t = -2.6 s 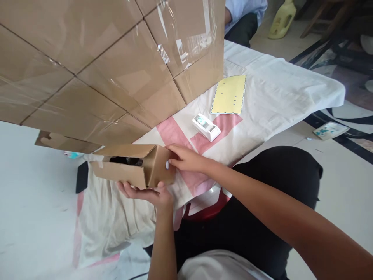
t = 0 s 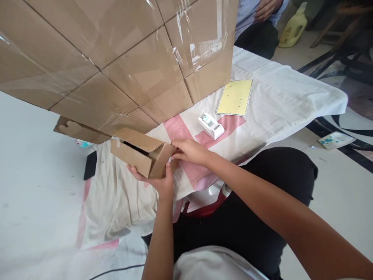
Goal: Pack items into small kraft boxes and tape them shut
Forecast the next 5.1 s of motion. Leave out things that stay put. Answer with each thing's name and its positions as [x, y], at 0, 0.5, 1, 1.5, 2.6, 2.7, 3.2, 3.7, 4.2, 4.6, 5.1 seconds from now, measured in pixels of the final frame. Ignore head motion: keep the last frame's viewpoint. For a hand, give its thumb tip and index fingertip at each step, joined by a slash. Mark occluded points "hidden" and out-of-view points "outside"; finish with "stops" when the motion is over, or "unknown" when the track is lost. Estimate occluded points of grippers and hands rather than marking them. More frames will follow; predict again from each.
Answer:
small kraft box with white sticker: [143, 155] [143, 154] [141, 153] [143, 153] [147, 152] [146, 153] [150, 150] stops
left hand: [169, 163]/[132, 166] [171, 163]/[132, 167] [170, 162]/[133, 166] [160, 170]/[137, 166] [119, 144]/[119, 142] [117, 143]/[120, 143] [124, 139]/[127, 139] [129, 139]/[126, 133] [131, 138]/[128, 133] [132, 137]/[130, 134] [134, 138]/[130, 135]
right hand: [172, 158]/[176, 154] [173, 158]/[176, 153] [172, 157]/[174, 152] [169, 136]/[162, 126] [162, 133]/[152, 130] [162, 133]/[152, 131] [164, 141]/[154, 136] [164, 144]/[157, 137] [167, 144]/[157, 140] [168, 143]/[158, 143] [169, 145]/[159, 143]

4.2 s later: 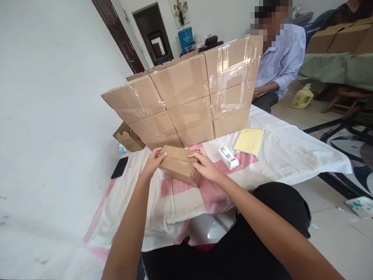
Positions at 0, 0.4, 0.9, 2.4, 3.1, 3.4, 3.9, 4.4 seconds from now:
right hand: [193, 163]/[188, 158] [194, 162]/[187, 160] [194, 164]/[188, 161] [200, 162]/[189, 153] [199, 162]/[190, 153] [196, 161]/[189, 154] [193, 161]/[188, 157] [190, 173]/[188, 154]

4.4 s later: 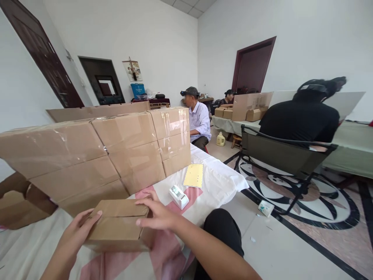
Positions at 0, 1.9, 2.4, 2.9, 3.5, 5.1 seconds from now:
small kraft box with white sticker: [118, 225] [210, 154] [197, 145] stops
kraft box with notched flaps: [22, 202] [22, 202] [22, 202] [22, 202] [11, 196] [23, 195]
right hand: [134, 230]/[133, 205] [214, 159]/[216, 154] [197, 146]/[200, 140] [149, 161]/[147, 156] [20, 218]/[34, 201] [22, 216]/[47, 192]

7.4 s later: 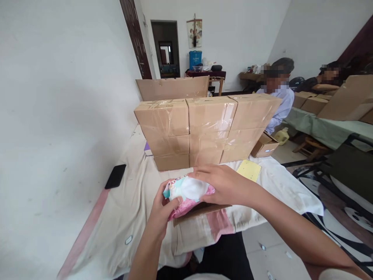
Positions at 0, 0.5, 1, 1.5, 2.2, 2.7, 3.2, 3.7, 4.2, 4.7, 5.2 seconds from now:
kraft box with notched flaps: [198, 210] [198, 210] [198, 210] [198, 210] [198, 210] [198, 210] [198, 210] [198, 210] [180, 199] [179, 206] [190, 205]
pink and white wet wipes pack: [188, 194] [190, 197] [190, 199] [186, 191] [185, 193] [189, 197] [190, 196] [187, 200] [190, 200] [193, 204] [194, 202]
left hand: [181, 196]/[174, 181] [183, 197]/[178, 182] [171, 200]/[164, 183] [162, 201]/[158, 190] [157, 205]/[155, 194] [157, 209]/[154, 198] [158, 209]/[156, 199] [159, 211]/[157, 200] [160, 213]/[159, 202] [166, 210]/[163, 197] [189, 205]/[187, 199]
right hand: [202, 194]/[188, 176] [204, 201]/[189, 178] [204, 209]/[191, 180] [198, 198]/[191, 179] [197, 197]/[194, 183] [197, 180]/[197, 184] [196, 189]/[190, 182] [193, 198]/[199, 200] [192, 191]/[197, 196] [204, 197]/[205, 204] [208, 199]/[206, 206]

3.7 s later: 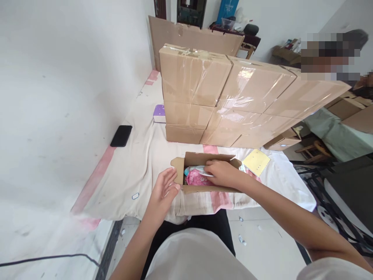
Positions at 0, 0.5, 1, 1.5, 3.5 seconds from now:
kraft box with notched flaps: [209, 173] [209, 177] [211, 185] [214, 185] [208, 181]
pink and white wet wipes pack: [200, 176] [204, 177] [208, 181] [210, 180] [215, 178]
left hand: [178, 182]/[173, 170] [176, 184]/[173, 173] [181, 182]/[178, 169] [204, 182]/[202, 176] [204, 187]/[203, 172]
right hand: [207, 175]/[212, 179] [209, 169]/[212, 175] [223, 178]/[222, 184] [226, 181]/[221, 186] [226, 229]/[225, 228]

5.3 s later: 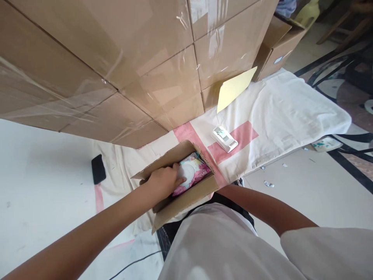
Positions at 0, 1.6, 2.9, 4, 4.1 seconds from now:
kraft box with notched flaps: [178, 183] [178, 183] [183, 190] [188, 198] [190, 197]
pink and white wet wipes pack: [189, 172] [192, 171] [183, 180] [187, 190] [187, 188]
left hand: [184, 179]/[176, 170] [188, 184]/[179, 170] [181, 187]/[178, 178] [182, 185]/[183, 186] [181, 184]/[182, 183]

